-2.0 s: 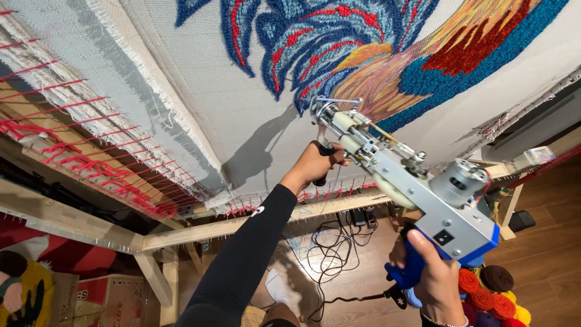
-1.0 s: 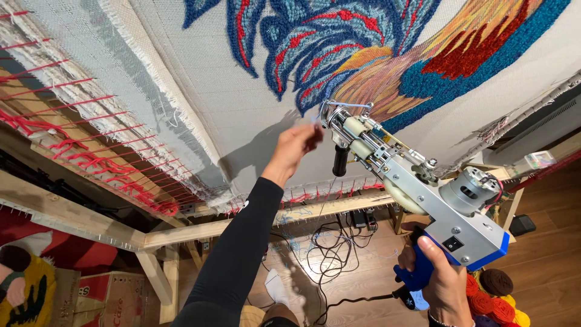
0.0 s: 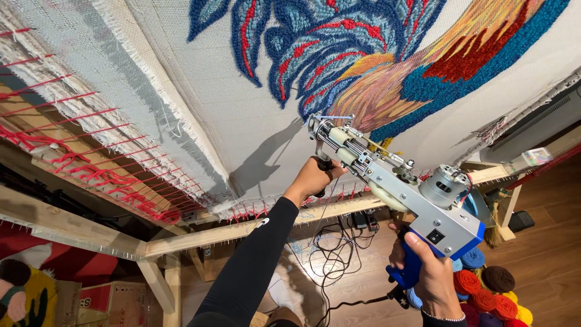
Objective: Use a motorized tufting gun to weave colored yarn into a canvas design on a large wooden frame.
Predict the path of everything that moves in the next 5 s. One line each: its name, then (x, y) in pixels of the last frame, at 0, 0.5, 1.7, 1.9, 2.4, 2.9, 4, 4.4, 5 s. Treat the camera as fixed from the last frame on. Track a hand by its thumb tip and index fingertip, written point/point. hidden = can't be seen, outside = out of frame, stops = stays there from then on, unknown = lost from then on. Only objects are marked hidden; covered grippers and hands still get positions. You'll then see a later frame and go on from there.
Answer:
silver and blue tufting gun: (404, 194) (397, 189) (360, 178) (357, 179) (357, 181) (366, 187) (397, 184) (420, 197) (418, 199)
left hand: (346, 170)/(339, 171) (341, 162)/(335, 165) (318, 143)/(308, 139) (316, 140)/(310, 141) (318, 145)/(313, 143) (322, 153)/(317, 151) (338, 152)/(334, 157) (356, 166)/(350, 164) (298, 116)/(309, 118)
right hand: (408, 235)/(393, 226) (396, 227)/(387, 223) (350, 210)/(347, 214) (348, 211)/(344, 211) (347, 219)/(346, 220) (358, 223)/(358, 230) (392, 227)/(388, 228) (422, 247)/(418, 243) (420, 248)/(408, 239)

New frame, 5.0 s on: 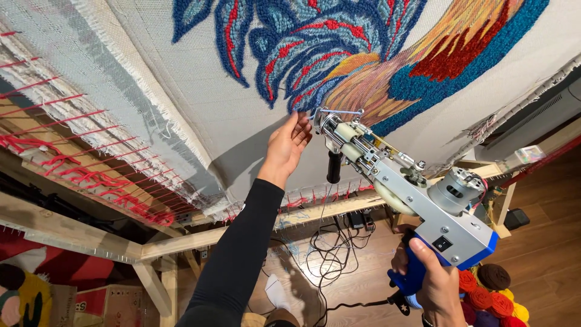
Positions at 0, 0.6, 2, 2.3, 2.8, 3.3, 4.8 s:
silver and blue tufting gun: (411, 194) (401, 193) (354, 176) (354, 173) (357, 172) (353, 173) (403, 199)
left hand: (293, 115)/(304, 116) (328, 171)/(323, 154) (315, 145)/(312, 149) (315, 141)/(313, 145) (316, 139)/(311, 145) (311, 133)/(312, 140) (339, 169)/(338, 169)
right hand: (413, 242)/(402, 234) (404, 237)/(390, 228) (344, 210)/(347, 214) (343, 205)/(343, 213) (346, 203)/(343, 205) (343, 206)/(345, 213) (405, 246)/(391, 235)

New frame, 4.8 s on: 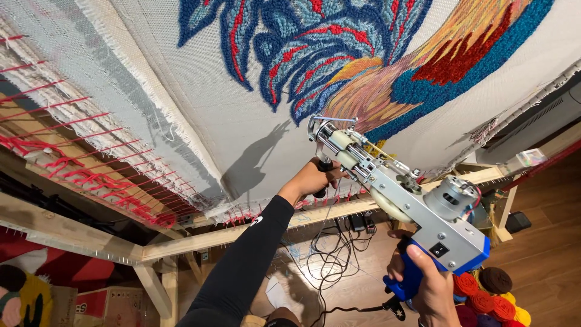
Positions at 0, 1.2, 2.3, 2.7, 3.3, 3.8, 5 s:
silver and blue tufting gun: (409, 201) (359, 180) (403, 195) (397, 196) (388, 189) (359, 180) (364, 170)
left hand: (343, 172)/(342, 171) (317, 149)/(314, 154) (342, 162)/(340, 165) (343, 170)/(335, 171) (337, 166)/(331, 169) (319, 148)/(314, 150) (327, 137)/(321, 143)
right hand: (411, 247)/(397, 237) (351, 213)/(352, 220) (405, 242)/(399, 241) (399, 241)/(393, 241) (386, 231)/(375, 226) (349, 213)/(347, 217) (356, 206)/(358, 204)

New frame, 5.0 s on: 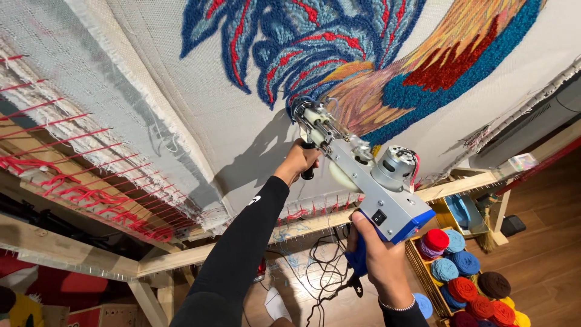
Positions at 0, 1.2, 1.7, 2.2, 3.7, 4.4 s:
silver and blue tufting gun: (363, 179) (428, 206) (424, 205) (420, 208) (406, 201) (387, 192)
left hand: (324, 146)/(319, 151) (304, 135)/(292, 130) (301, 149)/(299, 147) (325, 170)/(322, 153) (343, 185)/(336, 185) (340, 171)/(334, 172)
right hand: (357, 216)/(359, 214) (435, 260)/(418, 243) (431, 258)/(412, 244) (428, 261)/(405, 246) (413, 248)/(392, 237) (388, 234)/(383, 233)

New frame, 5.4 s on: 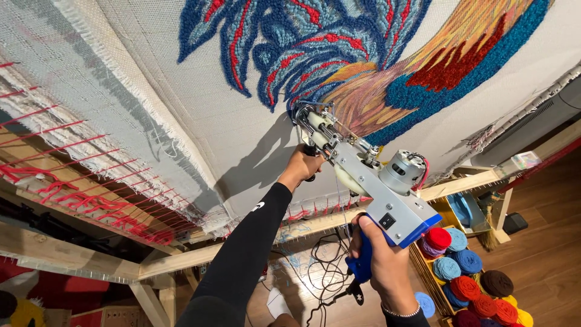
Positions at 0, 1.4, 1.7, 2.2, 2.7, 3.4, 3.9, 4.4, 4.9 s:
silver and blue tufting gun: (368, 182) (411, 199) (428, 206) (414, 205) (410, 201) (370, 186) stops
left hand: (331, 151)/(322, 162) (347, 174)/(335, 179) (357, 176)/(346, 173) (350, 185)/(340, 185) (348, 184)/(337, 184) (329, 159)/(323, 163) (328, 158)/(321, 159) (327, 157)/(321, 155) (329, 151)/(328, 154)
right hand: (364, 220)/(357, 222) (415, 246)/(395, 238) (437, 260)/(412, 245) (423, 256)/(401, 245) (418, 249)/(396, 240) (368, 225)/(369, 232) (368, 224)/(367, 227) (367, 226)/(367, 226) (369, 228)/(371, 232)

